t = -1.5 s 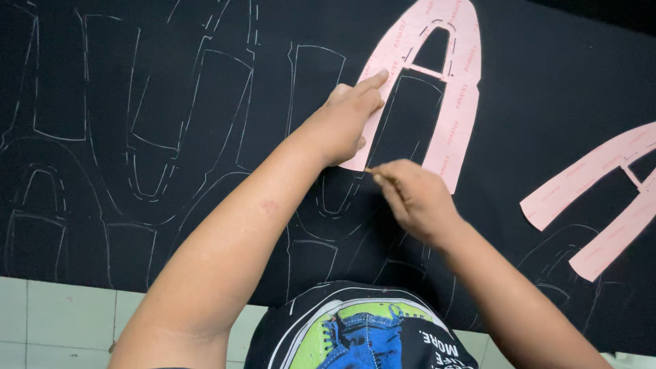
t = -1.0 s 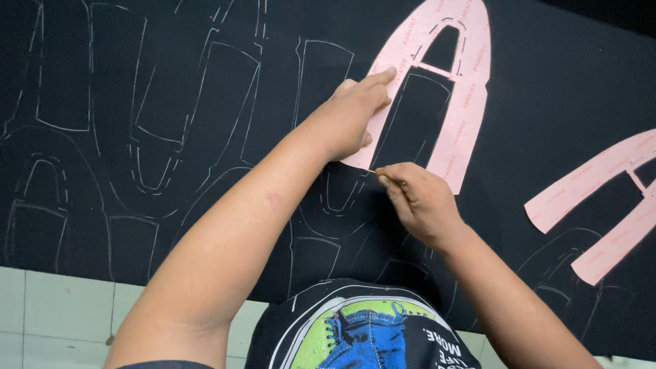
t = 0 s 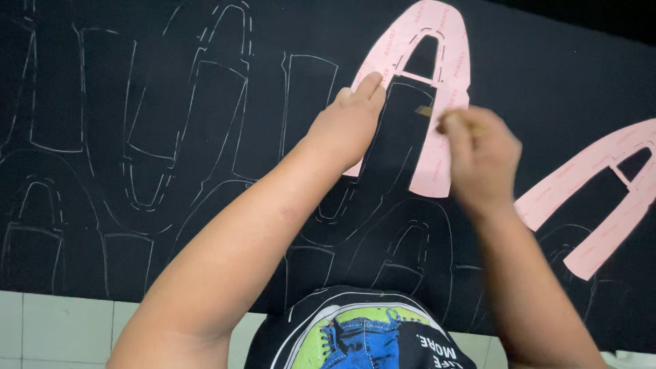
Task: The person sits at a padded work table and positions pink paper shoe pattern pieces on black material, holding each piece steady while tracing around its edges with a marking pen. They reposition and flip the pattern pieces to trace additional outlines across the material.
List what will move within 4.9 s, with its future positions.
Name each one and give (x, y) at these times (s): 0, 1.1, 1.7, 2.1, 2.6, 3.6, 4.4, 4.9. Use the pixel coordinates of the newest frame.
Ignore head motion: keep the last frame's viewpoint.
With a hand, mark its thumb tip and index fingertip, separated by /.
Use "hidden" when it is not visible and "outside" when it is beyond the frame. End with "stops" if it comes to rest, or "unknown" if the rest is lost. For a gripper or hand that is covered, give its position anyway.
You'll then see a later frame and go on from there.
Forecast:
thin gold marking pen: (433, 114) (460, 65) (465, 52) (470, 34) (462, 21) (449, 19) (430, 41) (413, 59)
left hand: (363, 123)/(378, 92) (369, 120)/(390, 65) (370, 117)/(390, 66) (369, 120)/(389, 69) (371, 120)/(391, 69) (372, 118)/(387, 81) (364, 110)/(385, 82) (346, 149)/(384, 82)
right hand: (452, 118)/(445, 121) (456, 59)/(457, 59) (450, 45)/(452, 43) (458, 27)/(454, 34) (450, 13)/(444, 12) (433, 6)/(434, 9) (419, 36)/(418, 38) (404, 58)/(405, 58)

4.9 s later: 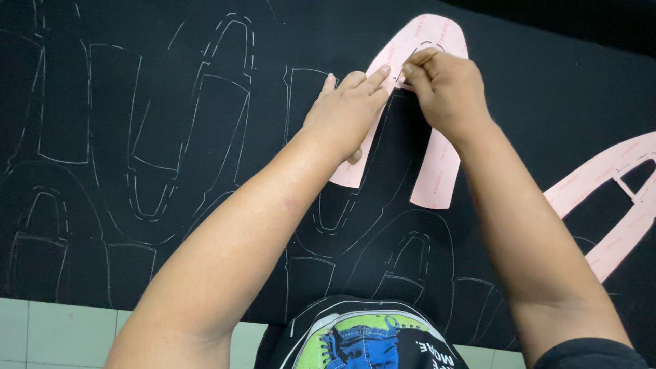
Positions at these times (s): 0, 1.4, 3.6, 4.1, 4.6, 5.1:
pink U-shaped paper shoe pattern: (408, 88) (408, 88) (408, 88) (408, 88) (408, 88) (417, 76)
pink U-shaped paper shoe pattern: (626, 190) (626, 190) (626, 190) (637, 167) (632, 158) outside
thin gold marking pen: (415, 68) (484, 98) (472, 225) (534, 230) (602, 235) outside
left hand: (349, 157)/(387, 91) (350, 157)/(400, 87) outside (324, 246)/(320, 232) (348, 219)/(335, 200) (330, 148)/(295, 113)
right hand: (407, 67)/(407, 67) (475, 93)/(462, 96) (450, 230)/(465, 217) (550, 209)/(608, 207) (576, 232)/(572, 225) outside

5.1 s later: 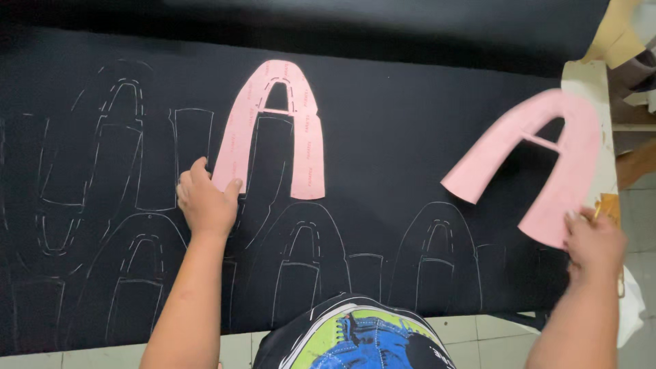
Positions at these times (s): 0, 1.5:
pink U-shaped paper shoe pattern: (275, 113) (389, 200)
pink U-shaped paper shoe pattern: (540, 142) (535, 178)
thin gold marking pen: (597, 212) (454, 181)
left hand: (239, 185)/(202, 160) (341, 254)/(341, 222)
right hand: (569, 216)/(575, 209) (433, 188)/(433, 182)

